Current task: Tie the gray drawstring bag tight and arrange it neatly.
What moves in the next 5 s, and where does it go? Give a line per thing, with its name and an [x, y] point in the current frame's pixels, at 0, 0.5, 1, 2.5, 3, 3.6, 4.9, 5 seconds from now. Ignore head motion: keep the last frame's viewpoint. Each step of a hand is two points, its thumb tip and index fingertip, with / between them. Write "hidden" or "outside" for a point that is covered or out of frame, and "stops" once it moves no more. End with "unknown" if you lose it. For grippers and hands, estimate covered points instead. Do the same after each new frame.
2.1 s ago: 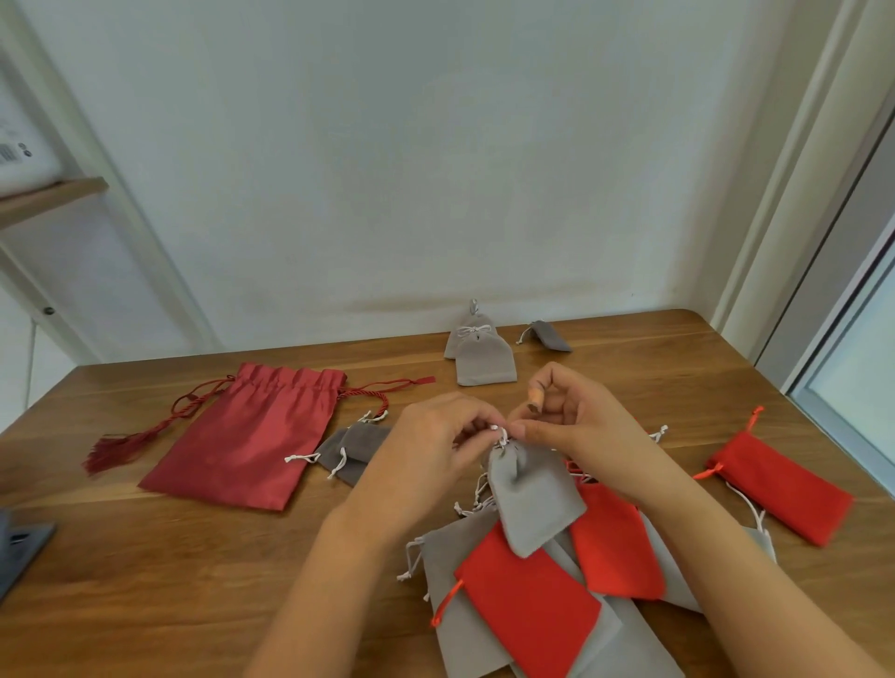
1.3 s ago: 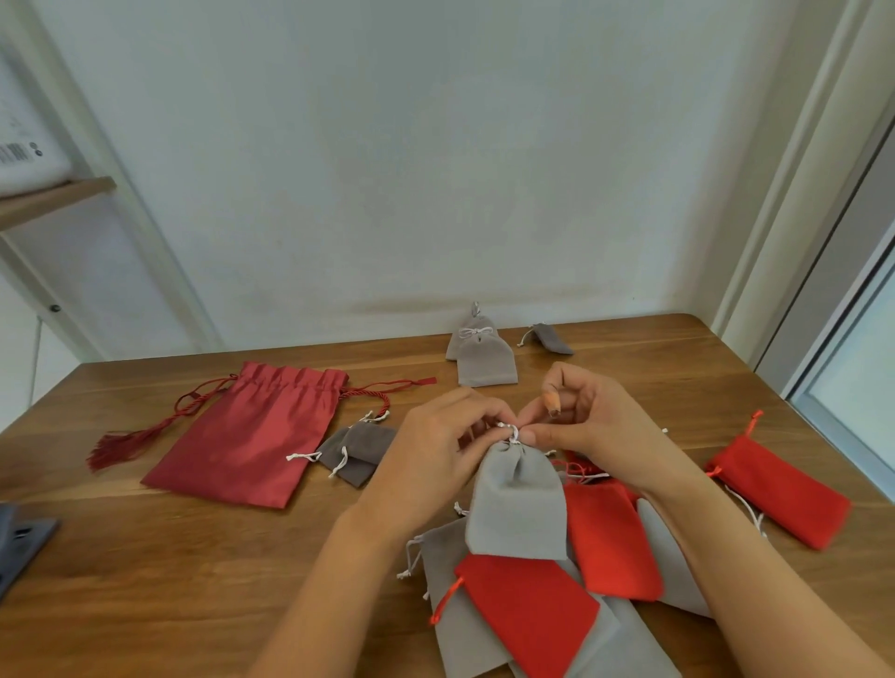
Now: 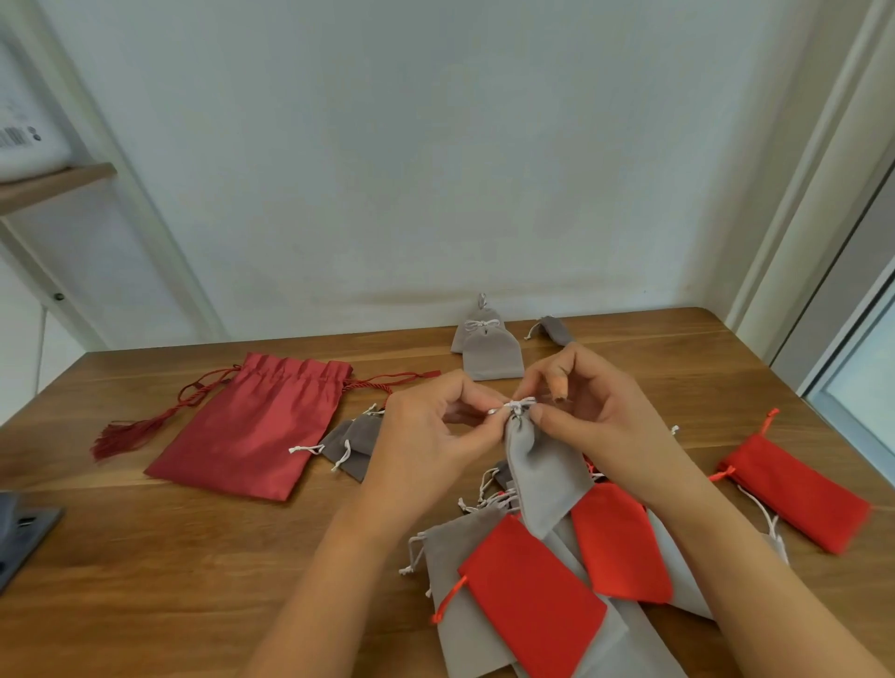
small gray drawstring bag: [544, 472] hidden [567, 463] [513, 361] [520, 363] [490, 361] stops
small gray drawstring bag: [463, 596] [463, 596] [463, 596] [463, 596] [463, 596] [463, 596] [487, 408] [487, 388]
left hand: [506, 413]/[506, 413] [504, 400]/[497, 402] [506, 406]/[511, 405] [474, 354]/[476, 351] [482, 361]/[468, 360] [460, 341]/[444, 330] [460, 348]/[460, 348] [461, 334]/[464, 330]
right hand: [527, 414]/[560, 401] [528, 404]/[570, 383] [536, 401]/[560, 396] [564, 414]/[564, 402] [563, 415]/[561, 403] [537, 471]/[525, 444] [510, 511]/[494, 402] [509, 484]/[503, 394]

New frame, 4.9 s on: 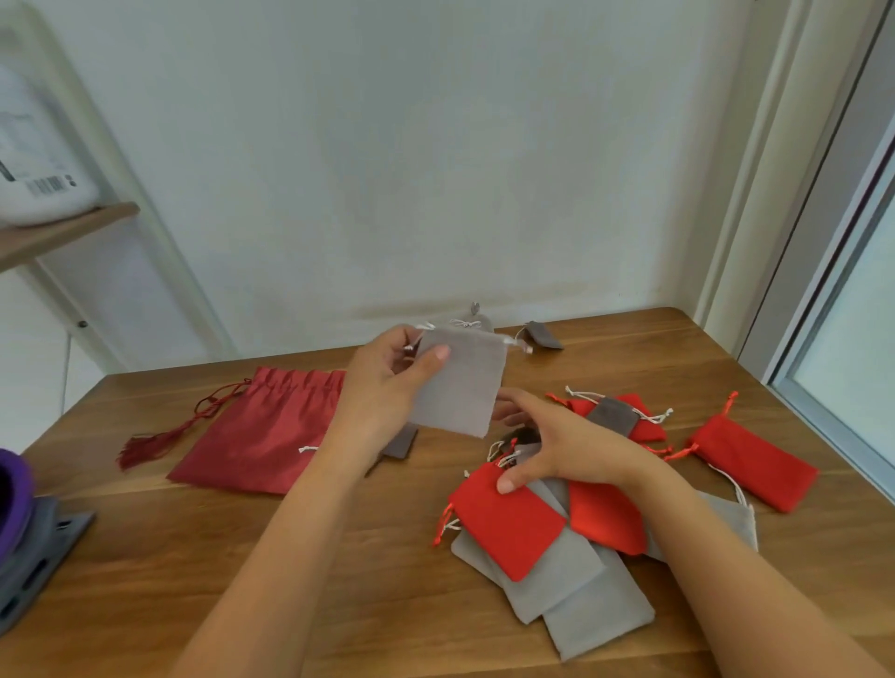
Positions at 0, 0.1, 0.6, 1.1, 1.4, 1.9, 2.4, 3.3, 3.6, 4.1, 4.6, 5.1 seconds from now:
small gray drawstring bag: [459, 380] [458, 365] [503, 403] [494, 400] [481, 370] [473, 342] [359, 362] [503, 394] [503, 395] [513, 410] [499, 416] [481, 441]
left hand: [445, 346]/[445, 346] [445, 334]/[447, 330] [498, 372]/[500, 371] [441, 362]/[463, 371] [425, 355]/[433, 359] [400, 345]/[408, 368] [292, 338]/[291, 351] [484, 355]/[480, 324] [482, 392]/[494, 351] [478, 387]/[499, 356] [469, 352]/[495, 370] [476, 379]/[494, 398]
right hand: [497, 489]/[480, 396] [494, 464]/[487, 388] [544, 350]/[517, 361] [548, 363]/[540, 351] [556, 337]/[534, 354] [554, 330]/[541, 369] [571, 315]/[547, 352] [505, 377]/[492, 386] [506, 372]/[493, 393] [515, 382]/[492, 392] [507, 411]/[500, 422] [508, 389]/[495, 389]

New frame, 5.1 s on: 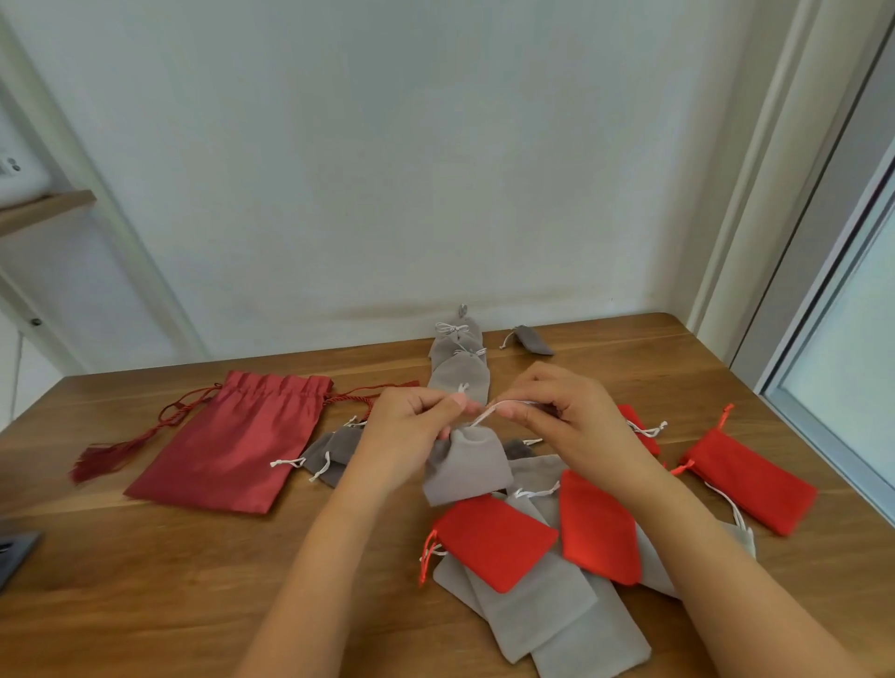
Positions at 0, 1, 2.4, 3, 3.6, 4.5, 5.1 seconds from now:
small gray drawstring bag: [467, 467] [476, 379] [517, 468] [515, 470] [524, 467] [522, 432] [504, 468]
red velvet drawstring pouch: [495, 541] [440, 486] [462, 426] stops
left hand: [462, 392]/[481, 412] [479, 401]/[478, 388] [501, 408]/[513, 401] [506, 396]/[506, 395] [498, 390]/[510, 396] [496, 396]/[500, 413] [486, 416]/[487, 445]
right hand: [496, 404]/[483, 403] [489, 412]/[495, 411] [509, 425]/[528, 393] [501, 410]/[522, 392] [510, 406]/[512, 395] [547, 377]/[526, 371] [495, 403]/[484, 402]

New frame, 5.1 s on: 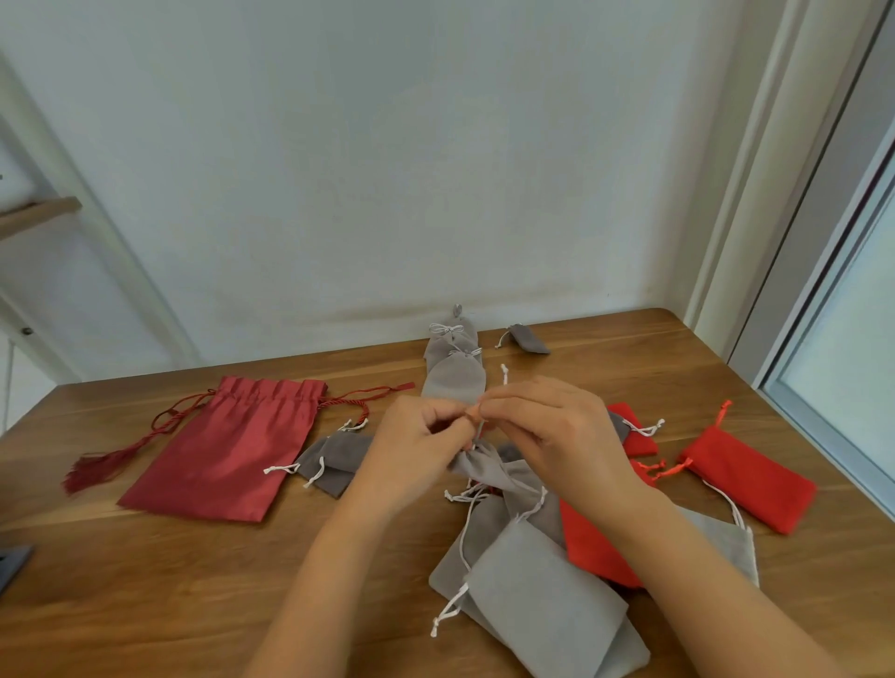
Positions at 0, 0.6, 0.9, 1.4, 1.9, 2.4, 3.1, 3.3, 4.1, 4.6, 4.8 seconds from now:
small gray drawstring bag: [498, 471] [493, 449] [487, 435] [476, 412] [490, 405] [498, 445] [494, 462] [491, 459] [527, 446] [529, 424] [508, 436]
left hand: [480, 419]/[481, 449] [477, 401]/[486, 427] [466, 397]/[480, 419] [468, 410]/[468, 395] [481, 412]/[462, 404] [468, 405]/[465, 405] [480, 406]/[481, 393] [481, 410]/[482, 396] [511, 420]/[511, 419] [488, 401]/[495, 396] [483, 397]/[490, 392]
right hand: [488, 406]/[477, 405] [504, 398]/[480, 357] [485, 407]/[481, 392] [496, 407]/[490, 406] [496, 394]/[506, 391] [480, 416]/[458, 401] [488, 415]/[494, 394] [487, 419]/[507, 396] [535, 400]/[558, 392] [528, 386]/[542, 370] [514, 399]/[537, 377]

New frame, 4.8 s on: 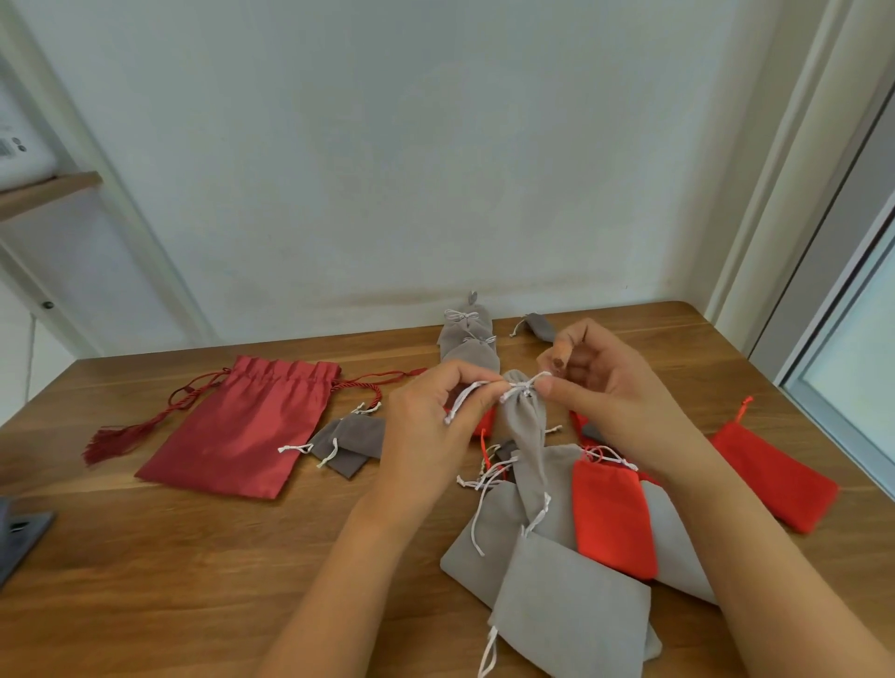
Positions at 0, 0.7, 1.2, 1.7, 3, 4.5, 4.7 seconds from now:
small gray drawstring bag: [526, 424] [542, 405] [511, 431] [495, 461] [531, 440] [510, 426] [504, 426]
left hand: [502, 383]/[509, 378] [529, 399]/[535, 404] [486, 366]/[489, 373] [469, 362]/[486, 384] [503, 401]/[514, 407] [491, 405]/[485, 393] [490, 399]/[484, 392]
right hand: [533, 387]/[558, 365] [556, 371]/[559, 359] [516, 370]/[512, 370] [504, 388]/[493, 384] [503, 410]/[502, 382] [499, 409]/[499, 409] [494, 403]/[497, 403]

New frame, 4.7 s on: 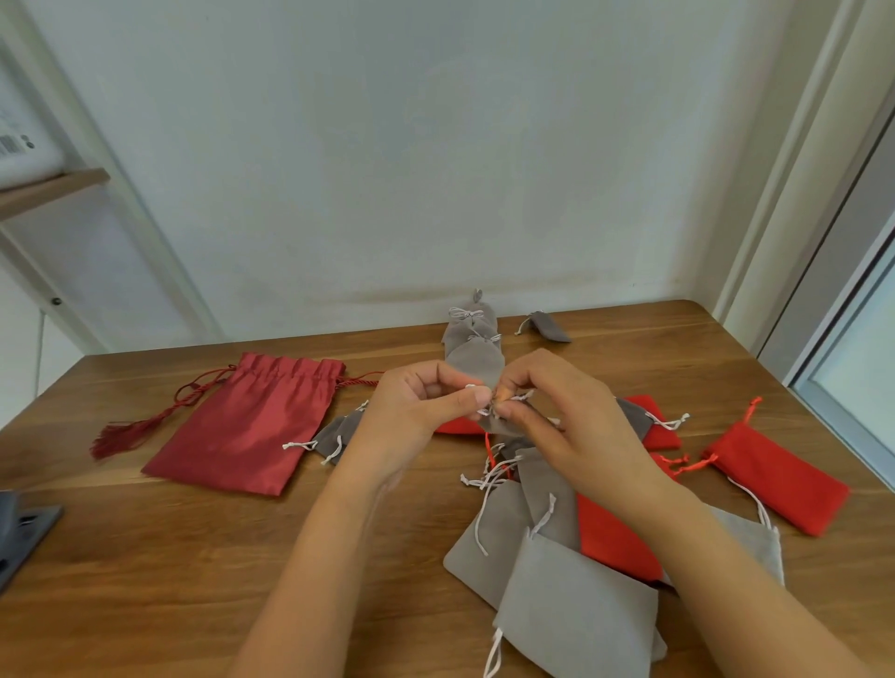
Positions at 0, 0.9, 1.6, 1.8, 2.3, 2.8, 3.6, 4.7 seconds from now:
small gray drawstring bag: [509, 425] [521, 428] [550, 475] [552, 479] [537, 486] [548, 484] [519, 490] [503, 482]
left hand: [494, 398]/[488, 391] [488, 410]/[484, 404] [503, 415]/[492, 404] [503, 415]/[517, 406] [507, 418]/[518, 408] [499, 426]/[508, 423] [515, 405]/[515, 405] [516, 409]/[520, 409]
right hand: [498, 402]/[502, 402] [500, 420]/[500, 421] [503, 413]/[512, 411] [501, 417]/[514, 412] [509, 410]/[519, 407] [509, 410]/[527, 401] [524, 423]/[557, 389] [518, 424]/[546, 399]

